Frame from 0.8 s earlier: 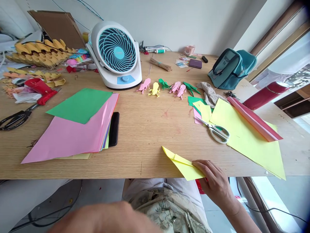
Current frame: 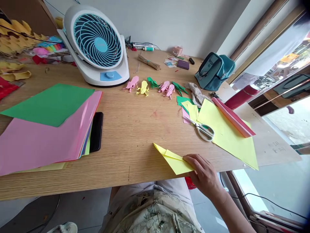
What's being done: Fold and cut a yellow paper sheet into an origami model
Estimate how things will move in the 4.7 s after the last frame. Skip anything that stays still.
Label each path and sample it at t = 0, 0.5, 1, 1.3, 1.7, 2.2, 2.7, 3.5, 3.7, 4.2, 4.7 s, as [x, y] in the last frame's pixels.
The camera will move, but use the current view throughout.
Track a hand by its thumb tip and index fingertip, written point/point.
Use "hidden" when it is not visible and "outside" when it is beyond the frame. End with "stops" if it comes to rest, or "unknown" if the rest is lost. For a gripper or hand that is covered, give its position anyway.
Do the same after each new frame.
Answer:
folded yellow paper triangle: [175, 162] [171, 153] [156, 132] [151, 132] [157, 141] [163, 141] [165, 140] [166, 135] stops
right hand: [193, 166]/[183, 161] [191, 155]/[185, 153] [187, 130]/[186, 113] [164, 138]/[164, 140] [173, 135]/[172, 136] [172, 136]/[171, 129] [177, 133]/[176, 127] [179, 129]/[180, 124] [180, 129]/[180, 126] [173, 134]/[172, 128] [173, 131]/[172, 130]

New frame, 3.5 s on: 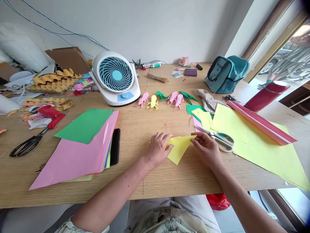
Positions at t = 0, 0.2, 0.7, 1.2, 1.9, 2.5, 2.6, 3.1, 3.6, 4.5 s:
folded yellow paper triangle: [178, 147] [179, 150] [178, 146] [178, 147] [182, 146] [185, 147] [186, 147] [185, 146] [182, 145] [169, 141]
left hand: [172, 146]/[173, 138] [171, 145]/[172, 143] [171, 141]/[171, 143] [170, 142]/[173, 141] [174, 154]/[178, 150] [176, 156]/[181, 150] [176, 157]/[182, 150] [177, 157]/[181, 149] [173, 152]/[179, 149] [167, 138]/[170, 138]
right hand: [191, 139]/[191, 135] [191, 140]/[191, 137] [184, 146]/[183, 140] [184, 142]/[183, 140] [188, 141]/[189, 137] [190, 138]/[191, 134] [191, 138]/[191, 134] [186, 144]/[188, 136] [184, 145]/[184, 141] [171, 141]/[172, 137]

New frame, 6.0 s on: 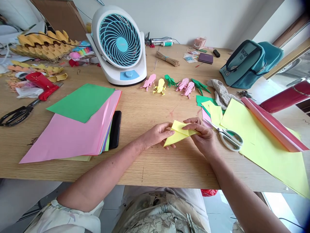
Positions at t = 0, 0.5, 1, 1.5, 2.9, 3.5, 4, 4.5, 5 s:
folded yellow paper triangle: [178, 133] [178, 134] [179, 130] [176, 149] [166, 137] stops
left hand: [178, 132]/[180, 129] [177, 134]/[179, 128] [173, 123]/[172, 126] [171, 120]/[168, 117] [171, 122]/[169, 125] [170, 118]/[173, 120] [171, 121]/[174, 121] stops
right hand: [187, 131]/[183, 129] [185, 131]/[181, 126] [189, 129]/[187, 120] [181, 146]/[172, 140] [175, 143]/[178, 146] [176, 137]/[180, 142] stops

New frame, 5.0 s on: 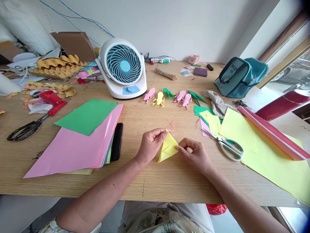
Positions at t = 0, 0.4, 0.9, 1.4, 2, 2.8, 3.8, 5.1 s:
folded yellow paper triangle: [168, 148] [168, 147] [168, 148] [168, 147] [168, 147] [169, 145] [171, 142] [169, 137]
left hand: [170, 132]/[173, 133] [169, 131]/[172, 132] [169, 132]/[172, 132] [169, 131]/[172, 132] [168, 131]/[172, 132] [166, 129]/[170, 131] [163, 129]/[166, 131] [161, 130]/[167, 127]
right hand: [177, 147]/[181, 153] [176, 147]/[181, 153] [176, 148]/[180, 153] [176, 147]/[180, 153] [176, 147]/[180, 153] [177, 147]/[180, 146] [180, 146]/[179, 147] [205, 141]/[202, 136]

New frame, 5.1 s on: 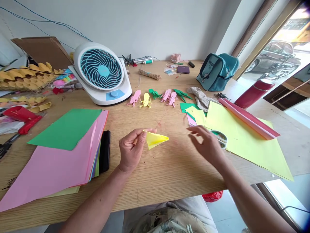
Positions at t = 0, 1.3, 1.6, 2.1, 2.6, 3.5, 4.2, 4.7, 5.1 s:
folded yellow paper triangle: [155, 139] [152, 153] [152, 156] [152, 156] [154, 159] [150, 150] [155, 147] [158, 147] [159, 144]
white-handled scissors: [218, 137] [199, 155] [194, 157] [193, 160] [186, 159] [201, 145] [213, 140] stops
left hand: [147, 133]/[152, 129] [151, 132]/[155, 136] [156, 135]/[159, 141] [158, 137]/[160, 142] [161, 139]/[163, 145] [152, 130]/[154, 134] [146, 132]/[150, 134] [146, 133]/[151, 135] [148, 134]/[153, 136]
right hand: [191, 136]/[188, 132] [209, 157]/[205, 149] [207, 155]/[199, 152] [206, 156]/[197, 155] [198, 158]/[189, 154] [206, 148]/[203, 141] [156, 152]/[155, 151] [165, 149]/[161, 150] [167, 147]/[164, 149]

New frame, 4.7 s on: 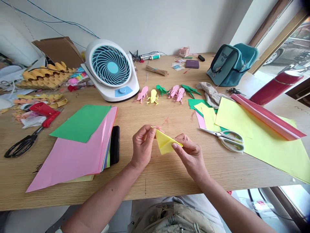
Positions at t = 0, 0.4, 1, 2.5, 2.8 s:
right hand: [173, 145]/[169, 146] [175, 143]/[172, 145] [175, 143]/[172, 145] [175, 144]/[172, 140] [176, 143]/[173, 141]

